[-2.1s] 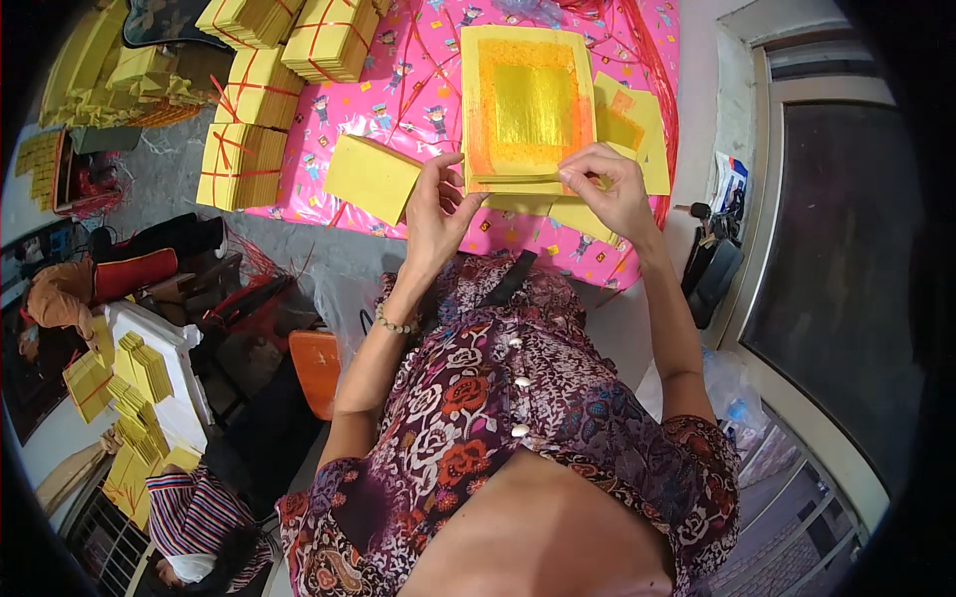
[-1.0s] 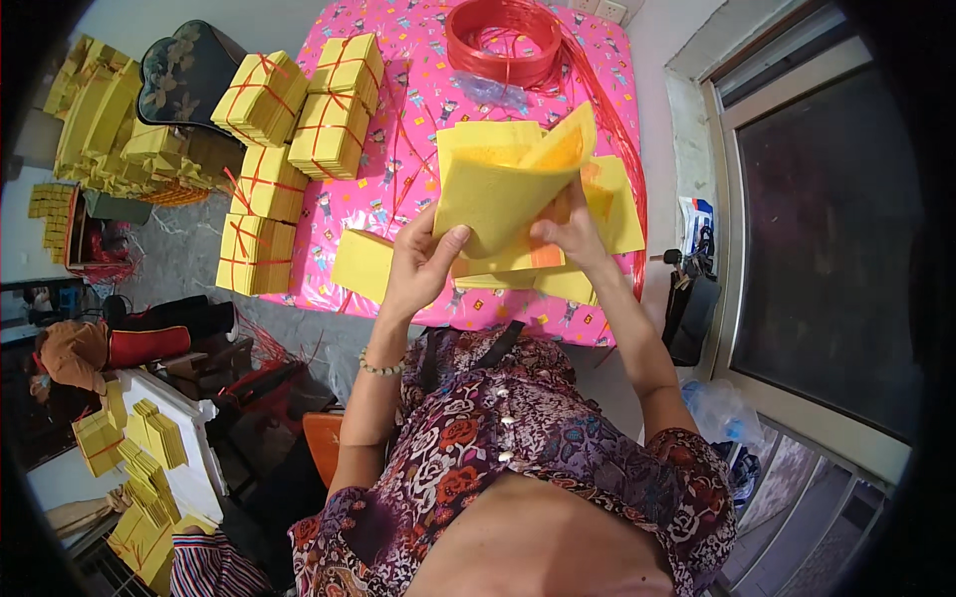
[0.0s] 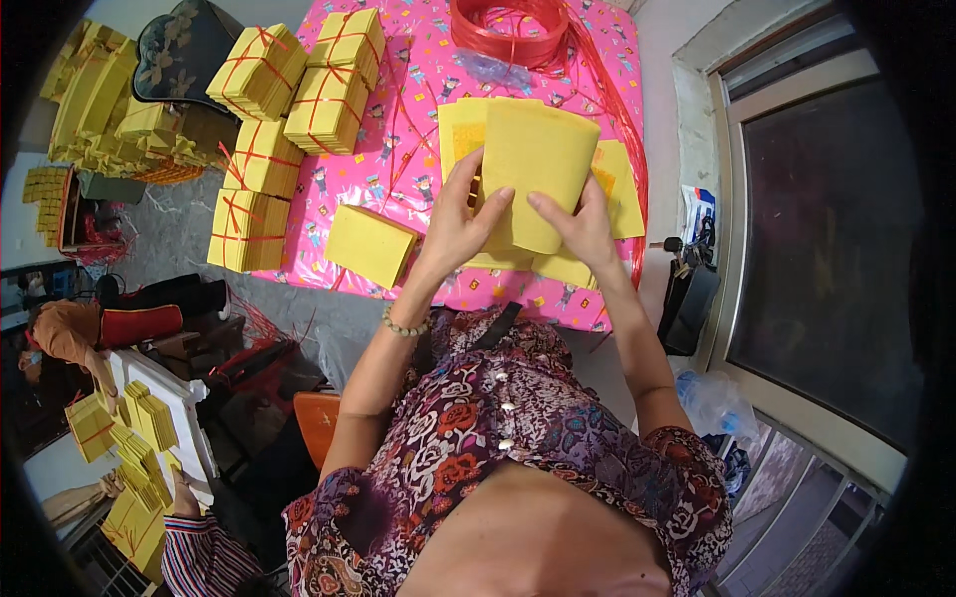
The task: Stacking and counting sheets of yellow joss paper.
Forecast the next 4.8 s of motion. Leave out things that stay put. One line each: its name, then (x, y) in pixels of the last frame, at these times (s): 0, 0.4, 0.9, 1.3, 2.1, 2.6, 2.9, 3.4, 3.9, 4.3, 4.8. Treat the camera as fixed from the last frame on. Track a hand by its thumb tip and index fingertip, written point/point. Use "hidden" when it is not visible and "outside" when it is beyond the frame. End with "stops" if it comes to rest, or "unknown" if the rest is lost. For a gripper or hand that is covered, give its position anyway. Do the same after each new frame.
bunch of yellow joss paper sheets: (535, 172) (526, 191) (524, 196) (524, 194) (527, 206) (517, 230) (513, 241) (518, 261) (453, 247) (381, 278) (368, 244)
left hand: (505, 189)/(487, 153) (498, 167)/(510, 163) (501, 172)/(511, 167) (505, 179)/(505, 162) (500, 202)/(495, 179) (490, 211)/(485, 189) (486, 219)/(481, 194) (475, 232)/(465, 200) (418, 243)/(402, 219) (365, 286)/(363, 269) (351, 252)/(347, 243)
right hand: (530, 200)/(546, 157) (541, 188)/(532, 173) (542, 189)/(531, 178) (529, 208)/(537, 172) (548, 207)/(541, 188) (552, 181)/(540, 182) (551, 198)/(537, 198) (531, 244)/(520, 231) (495, 273)/(505, 272) (449, 302)/(449, 290) (538, 222)/(540, 212)

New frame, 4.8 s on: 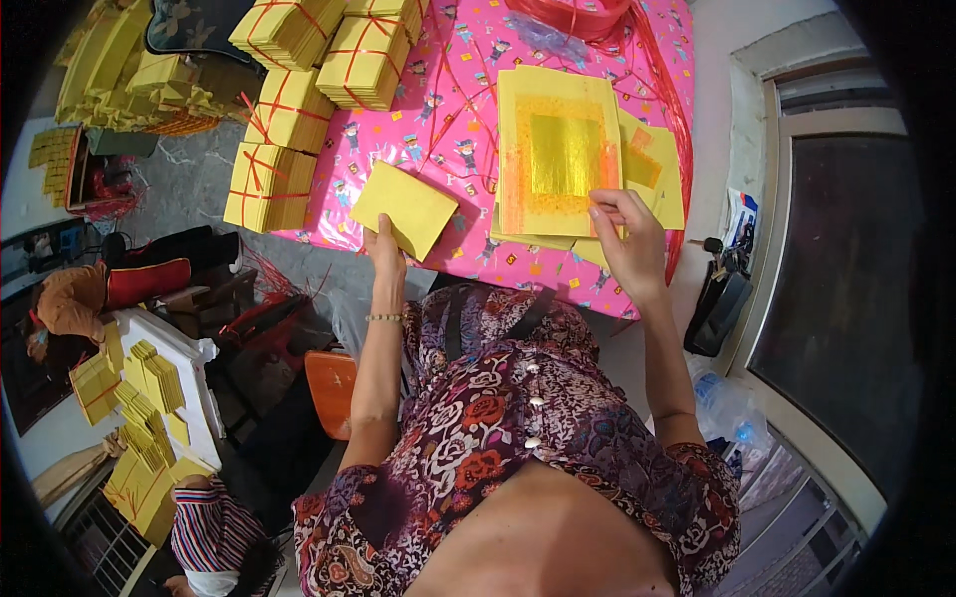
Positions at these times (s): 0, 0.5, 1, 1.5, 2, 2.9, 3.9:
bunch of yellow joss paper sheets: (405, 209) (410, 207) (426, 221) stops
bunch of yellow joss paper sheets: (559, 152) (559, 152) (561, 154) (562, 153) (561, 154) (581, 141) (586, 191)
left hand: (382, 214)/(376, 203) (385, 207)/(380, 208) (396, 207)/(382, 198) (515, 236)/(499, 203) (517, 231)/(503, 203) (541, 190)/(553, 170) (565, 181)/(563, 157)
right hand: (596, 210)/(598, 198) (594, 239)/(599, 205) (595, 239)/(600, 224) (596, 222)/(598, 219) (597, 216)/(597, 216) (611, 187)/(653, 145) (599, 188)/(596, 161)

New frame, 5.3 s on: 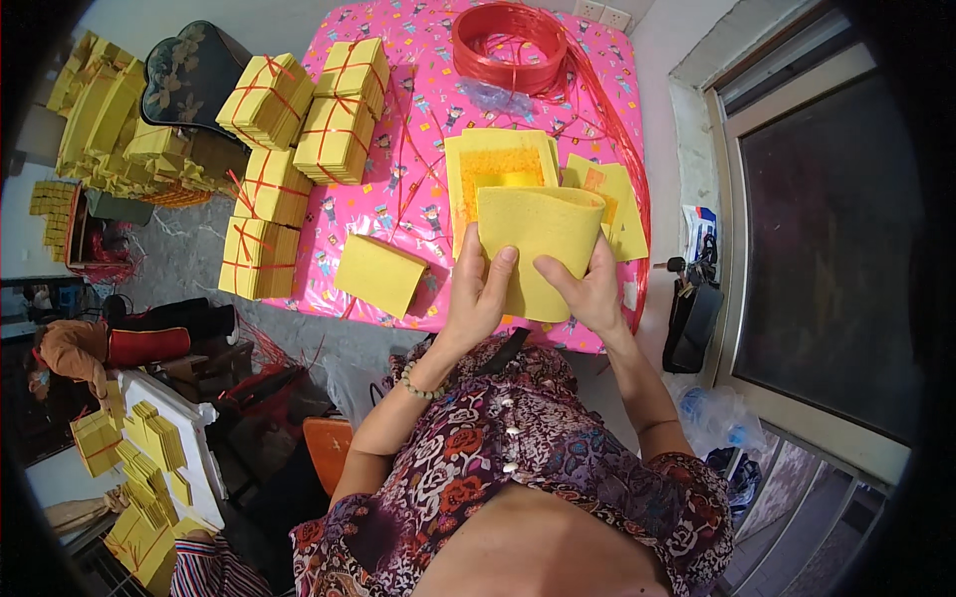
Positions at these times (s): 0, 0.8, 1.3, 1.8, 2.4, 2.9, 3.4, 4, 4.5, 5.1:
bunch of yellow joss paper sheets: (538, 251) (515, 268) (487, 276) (466, 277) (408, 277) (375, 304) (382, 276) stops
bunch of yellow joss paper sheets: (502, 164) (502, 164) (502, 164) (502, 164) (502, 164) (502, 164) (502, 164) (502, 164) (498, 207) (498, 205)
left hand: (511, 247)/(506, 219) (486, 254)/(481, 224) (458, 262)/(452, 233) (439, 267)/(431, 242) (387, 282)/(376, 262) (360, 311)/(356, 300) (368, 284)/(363, 276) (366, 284)/(353, 292) (436, 277)/(426, 258) (484, 273)/(468, 253)
right hand: (539, 258)/(554, 214) (555, 220)/(550, 216) (516, 261)/(509, 253) (498, 283)/(493, 272) (474, 304)/(485, 302) (497, 278)/(490, 272) (542, 254)/(544, 235) (544, 281)/(540, 248) (543, 269)/(545, 257) (543, 258)/(549, 253)

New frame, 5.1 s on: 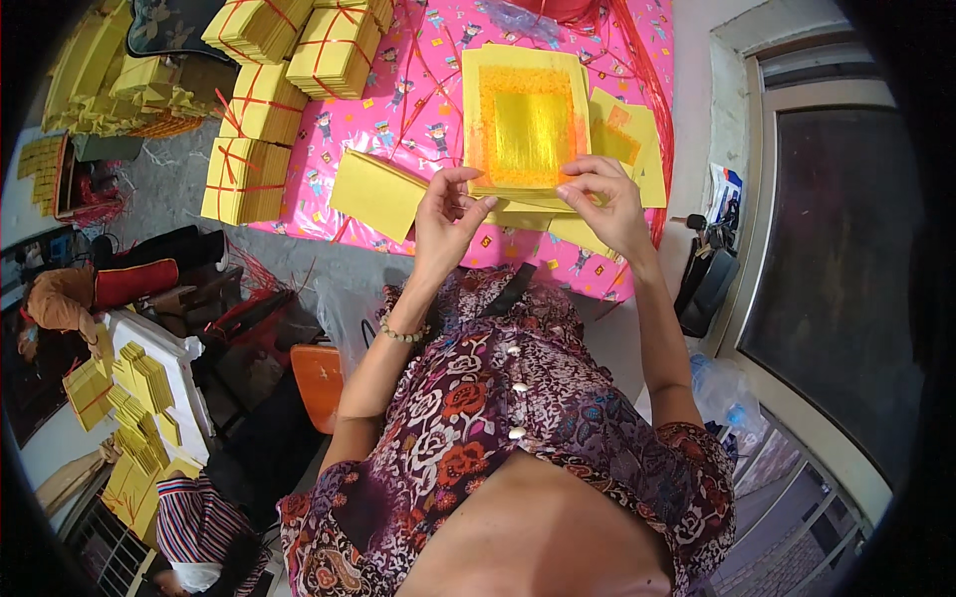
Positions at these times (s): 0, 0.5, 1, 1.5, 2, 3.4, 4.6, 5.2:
bunch of yellow joss paper sheets: (526, 125) (528, 127) (528, 129) (534, 122) (594, 131) (559, 166) (576, 186) (557, 210)
left hand: (495, 202)/(478, 177) (495, 203)/(477, 176) (492, 202)/(475, 177) (517, 199)/(524, 162) (516, 178)/(526, 163) (529, 136)/(537, 123) (531, 178)/(523, 152) (510, 187)/(509, 168)
right hand: (563, 192)/(569, 187) (564, 192)/(569, 185) (562, 191)/(567, 190) (561, 193)/(568, 183) (565, 183)/(607, 106) (564, 154)/(556, 137) (578, 192)/(569, 171) (599, 161)/(593, 167)

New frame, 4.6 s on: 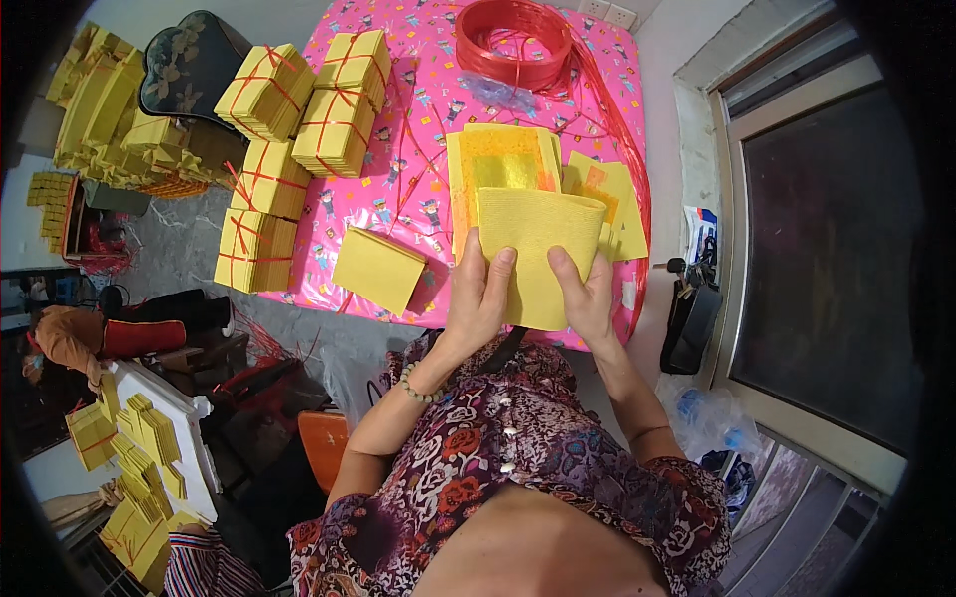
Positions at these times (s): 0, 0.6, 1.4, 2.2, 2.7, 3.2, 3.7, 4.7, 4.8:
bunch of yellow joss paper sheets: (538, 254) (527, 274) (492, 276) (417, 270) (370, 298) (380, 272) stops
bunch of yellow joss paper sheets: (503, 161) (503, 161) (503, 161) (503, 161) (503, 161) (503, 161) (503, 161) (500, 202) (500, 203)
left hand: (510, 248)/(503, 225) (494, 257)/(493, 240) (459, 261)/(459, 235) (390, 269)/(389, 249) (350, 304)/(352, 288) (360, 282)/(360, 274) (362, 284)/(354, 291) (472, 281)/(455, 253) (474, 279)/(457, 252)
right hand: (552, 256)/(544, 238) (570, 225)/(565, 231) (513, 278)/(507, 270) (473, 305)/(486, 305) (452, 314)/(449, 296) (555, 241)/(551, 230) (542, 270)/(544, 238) (542, 263)/(544, 258) (542, 262)/(544, 258)

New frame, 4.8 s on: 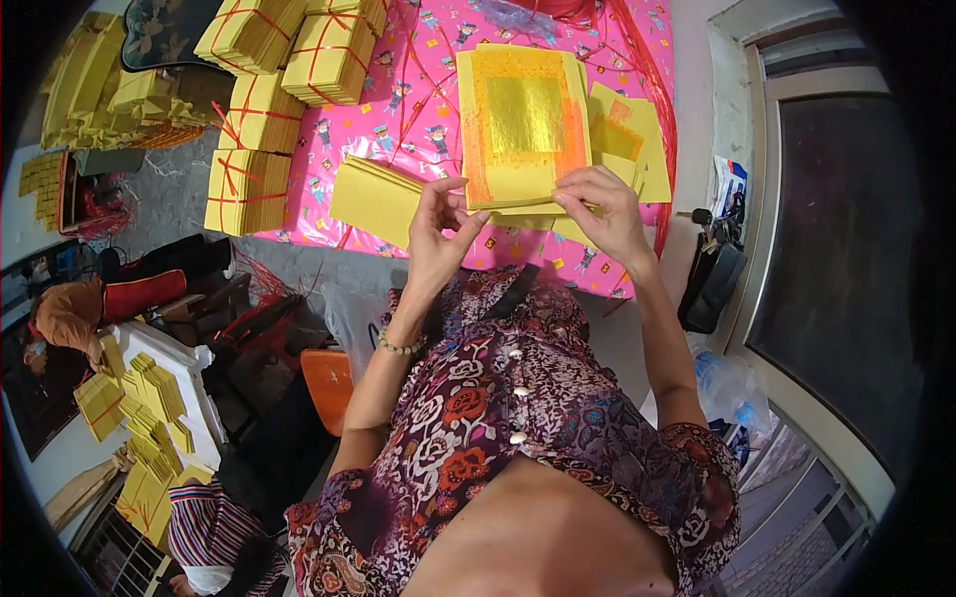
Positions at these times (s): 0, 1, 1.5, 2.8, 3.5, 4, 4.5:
bunch of yellow joss paper sheets: (524, 127) (527, 126) (538, 96) (552, 170) (561, 179) (568, 190) (548, 184)
left hand: (484, 213)/(465, 183) (496, 211)/(475, 172) (488, 170)/(504, 136) (509, 146)/(518, 126) (532, 170)/(523, 134) (538, 188)/(520, 151) (527, 163)/(517, 129)
right hand: (562, 198)/(564, 194) (562, 196)/(565, 191) (585, 151)/(616, 113) (558, 168)/(559, 138) (554, 192)/(576, 140) (556, 209)/(586, 154) (560, 172)/(559, 141)

